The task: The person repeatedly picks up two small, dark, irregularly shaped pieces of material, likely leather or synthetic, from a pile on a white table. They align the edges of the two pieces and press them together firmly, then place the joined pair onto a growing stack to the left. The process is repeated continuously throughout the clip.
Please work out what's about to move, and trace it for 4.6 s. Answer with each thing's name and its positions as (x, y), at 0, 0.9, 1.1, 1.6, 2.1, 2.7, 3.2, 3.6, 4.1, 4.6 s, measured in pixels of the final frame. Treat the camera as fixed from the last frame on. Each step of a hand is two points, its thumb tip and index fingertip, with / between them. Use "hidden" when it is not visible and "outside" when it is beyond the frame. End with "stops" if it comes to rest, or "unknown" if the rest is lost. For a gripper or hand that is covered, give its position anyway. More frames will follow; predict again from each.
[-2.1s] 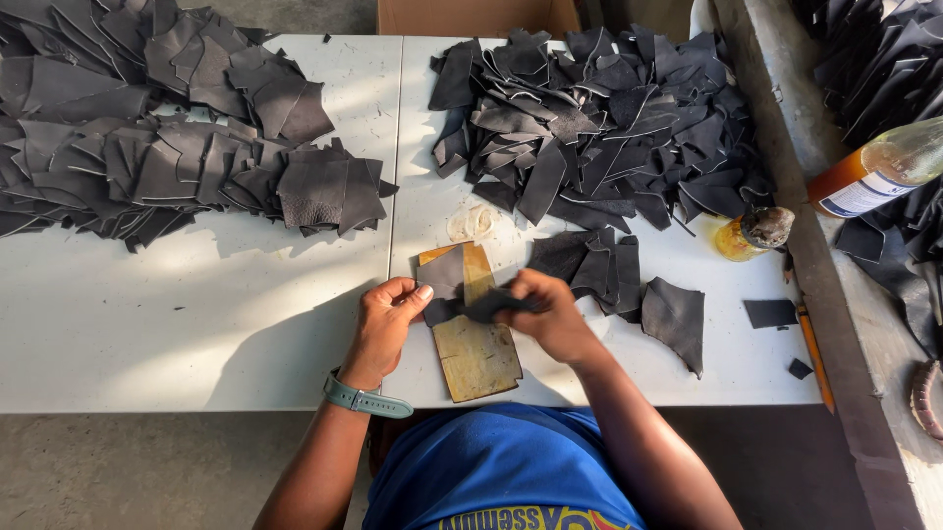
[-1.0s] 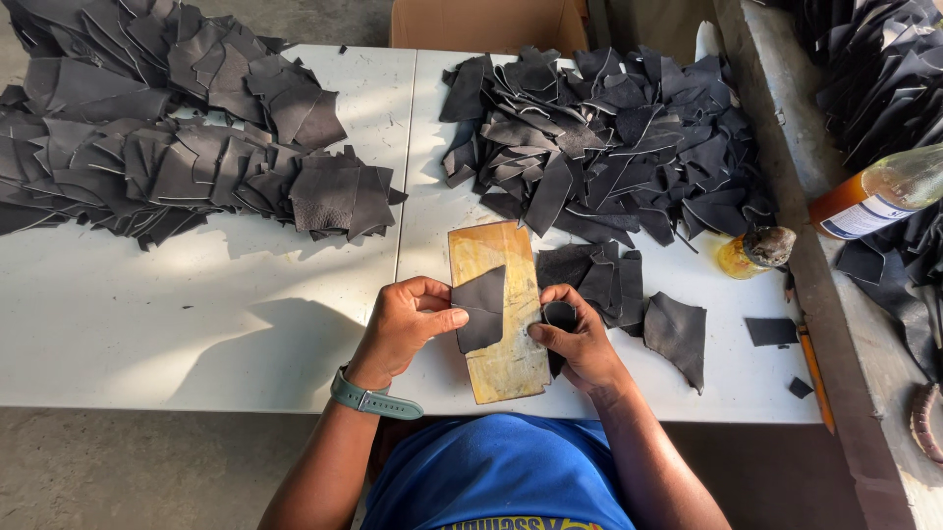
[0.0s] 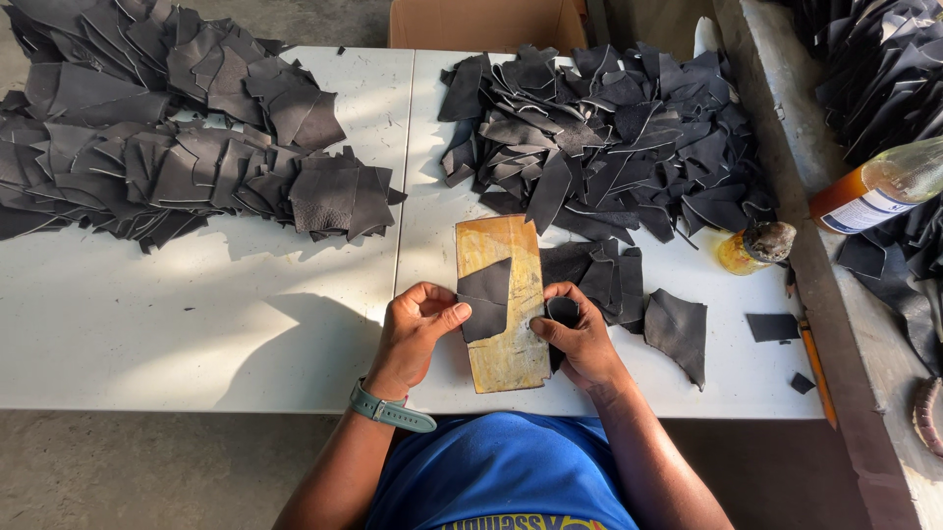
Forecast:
yellow rectangular board: (502, 305) (475, 308) stops
small dark tapered leather piece: (485, 300) (459, 301) stops
dark oblong leather piece: (561, 318) (533, 321) (548, 299) (527, 311) (514, 306) (510, 291) (515, 298) (512, 297) stops
right hand: (536, 323)/(544, 301) (547, 307)/(547, 310) (559, 306)/(563, 293) (529, 316)/(526, 283) (524, 307)/(532, 284) (536, 298)/(544, 283) (542, 303)/(553, 282) (536, 302)/(550, 282) (536, 301)/(548, 281) (565, 284)/(544, 274)

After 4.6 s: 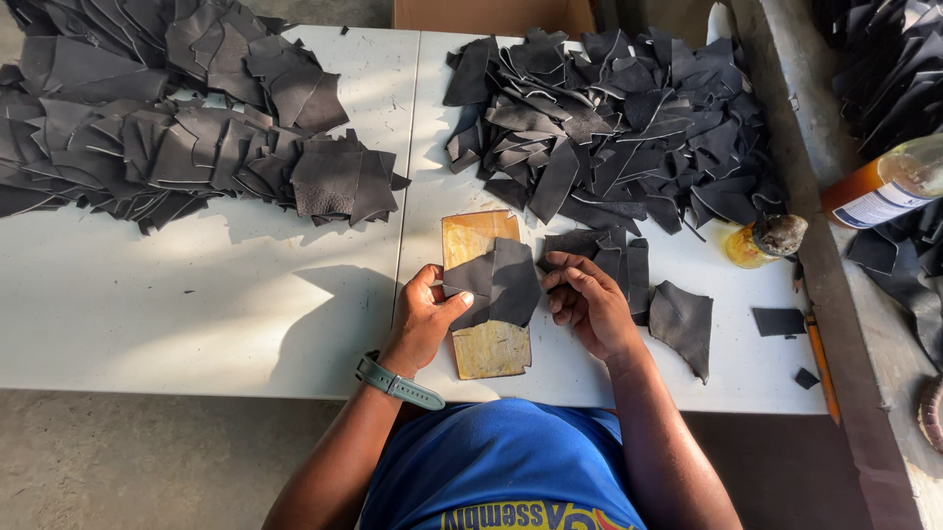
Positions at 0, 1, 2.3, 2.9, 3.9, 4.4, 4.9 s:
small dark tapered leather piece: (469, 290) (467, 281) (513, 285) (505, 289) (509, 310) (510, 307) (512, 327)
dark oblong leather piece: (514, 281) (511, 274) (560, 278) (554, 285) (555, 313) (559, 301) (560, 321)
left hand: (468, 296)/(465, 279) (465, 288)/(446, 255) (518, 315)/(522, 272) (522, 299)/(516, 279) (524, 297)/(516, 277) (525, 292)/(518, 273) (523, 316)/(527, 299)
right hand: (574, 267)/(552, 257) (520, 287)/(531, 279) (550, 317)/(533, 291) (539, 312)/(533, 293) (546, 304)/(545, 296) (547, 296)/(536, 287) (549, 311)/(549, 304)

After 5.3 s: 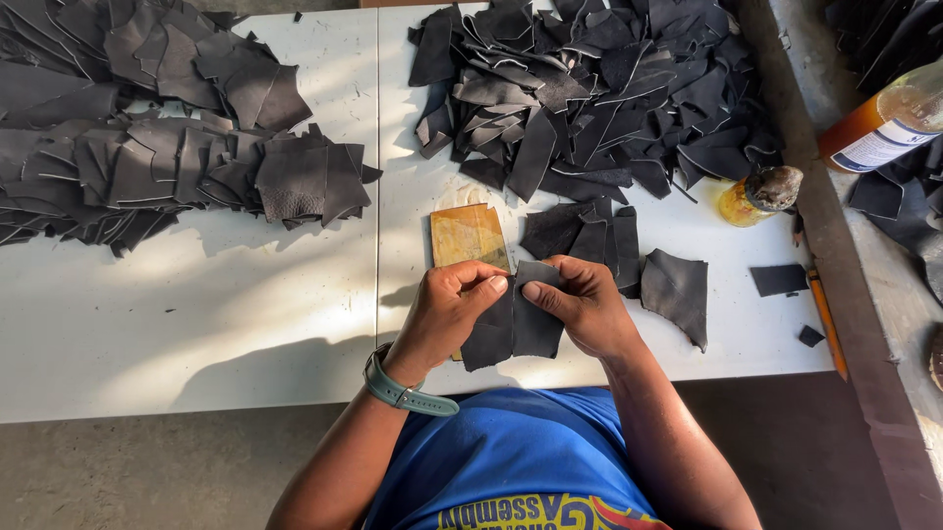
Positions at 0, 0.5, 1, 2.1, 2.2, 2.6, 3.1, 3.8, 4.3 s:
small dark tapered leather piece: (488, 324) (489, 324) (476, 305) (456, 298) (456, 292) (457, 291) (458, 289) (463, 303) (455, 304)
dark oblong leather piece: (538, 309) (536, 311) (503, 295) (486, 280) (486, 272) (485, 272) (483, 270) (491, 283) (485, 292)
left hand: (501, 283)/(509, 282) (504, 285)/(505, 286) (477, 273)/(476, 267) (467, 311)/(460, 289) (467, 304)/(463, 287) (466, 300)/(462, 283) (469, 303)/(458, 288) (478, 314)/(446, 284) (438, 299)/(424, 294)
right hand: (531, 289)/(523, 280) (526, 288)/(522, 281) (495, 294)/(520, 231) (494, 337)/(485, 282) (484, 309)/(481, 258) (481, 309)/(478, 260) (480, 315)/(478, 261) (493, 345)/(488, 301) (492, 348)/(510, 274)

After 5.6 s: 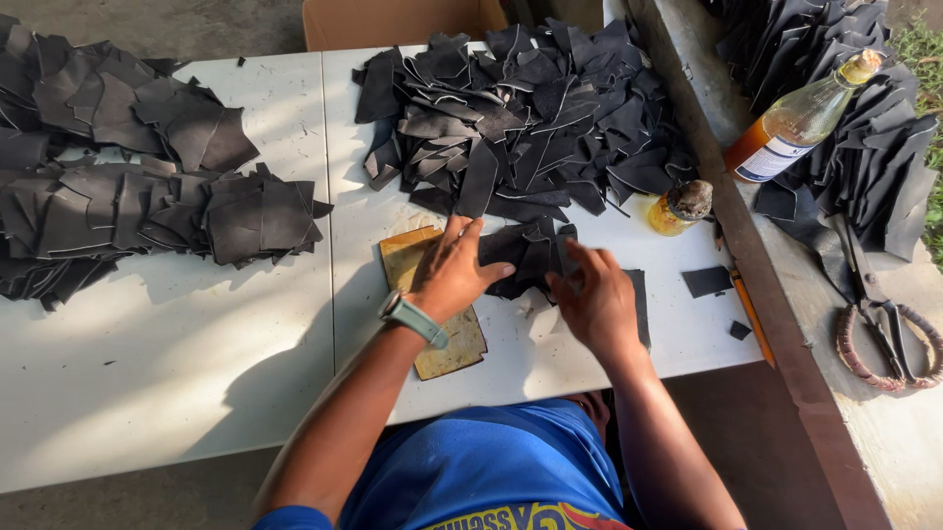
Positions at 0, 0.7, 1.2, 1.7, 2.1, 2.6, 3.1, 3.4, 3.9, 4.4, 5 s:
wide dark seamed leather piece: (508, 255) (467, 225) (420, 312) (417, 313) (422, 307) (423, 306) (428, 303) (421, 296) (432, 308) stops
narrow pointed dark leather piece: (557, 258) (565, 248) (517, 294) (479, 306) (480, 308) (464, 319) (471, 318) (503, 310) (488, 304) stops
left hand: (507, 273)/(478, 223) (457, 237)/(446, 227) (388, 325)/(373, 290) (396, 305)/(383, 299) (400, 295)/(387, 282) (389, 249)/(372, 246) (413, 285)/(418, 258) (408, 303)/(402, 266) (422, 314)/(417, 278) stops
right hand: (552, 280)/(570, 242) (559, 265)/(548, 247) (520, 304)/(540, 305) (495, 325)/(484, 292) (492, 330)/(482, 297) (462, 374)/(461, 321) (466, 379)/(467, 316) (490, 357)/(498, 290) (471, 346)/(480, 289) (472, 340)/(480, 293) (475, 341)/(473, 307)

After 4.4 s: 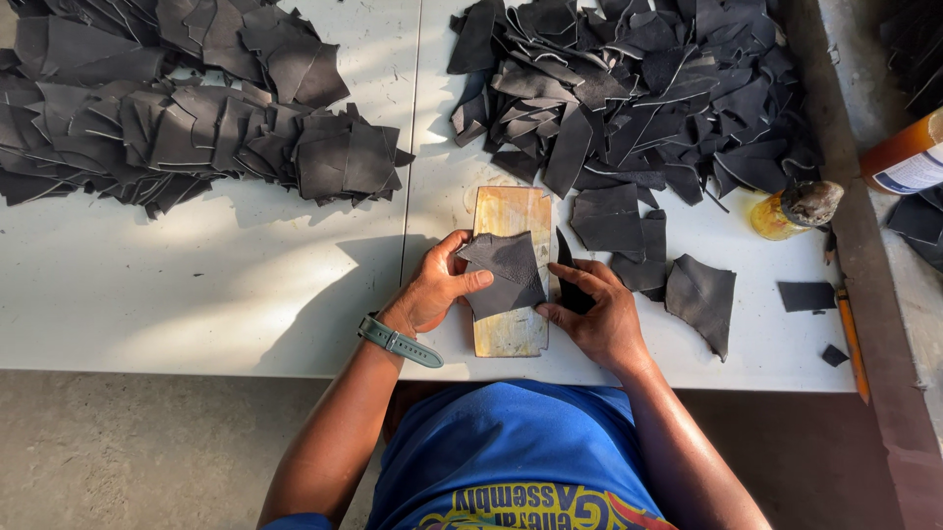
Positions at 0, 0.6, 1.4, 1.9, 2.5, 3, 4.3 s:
narrow pointed dark leather piece: (569, 275) (560, 278) (567, 272) (593, 270) (591, 257) (563, 262) (544, 266)
right hand: (537, 312)/(551, 266) (538, 313)/(541, 279) (593, 310)/(582, 248) (613, 257)/(610, 283) (611, 254)/(600, 268) (577, 269)/(578, 268) (551, 290)/(549, 255)

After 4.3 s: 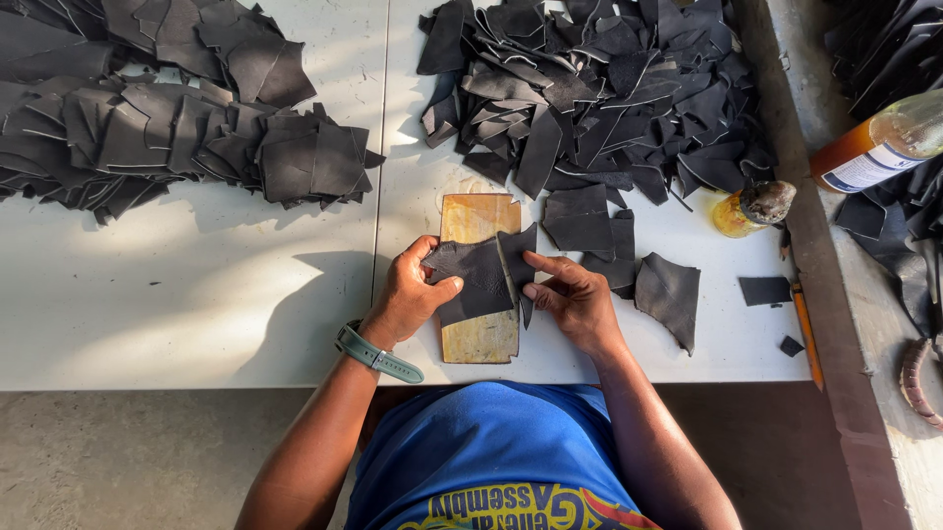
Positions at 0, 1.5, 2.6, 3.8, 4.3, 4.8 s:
wide dark seamed leather piece: (470, 280) (470, 279) (467, 276) (500, 310) (480, 240) (496, 238)
narrow pointed dark leather piece: (519, 269) (517, 270) (510, 267) (558, 302) (549, 255) (573, 274)
left hand: (459, 281)/(455, 251) (460, 281)/(455, 252) (463, 275)/(441, 237) (529, 277)/(525, 277) (518, 286)/(510, 243) (529, 261)/(522, 232)
right hand: (526, 293)/(524, 258) (521, 308)/(527, 244) (504, 278)/(508, 264) (552, 282)/(547, 275) (554, 240)/(552, 226) (568, 266)/(554, 265)

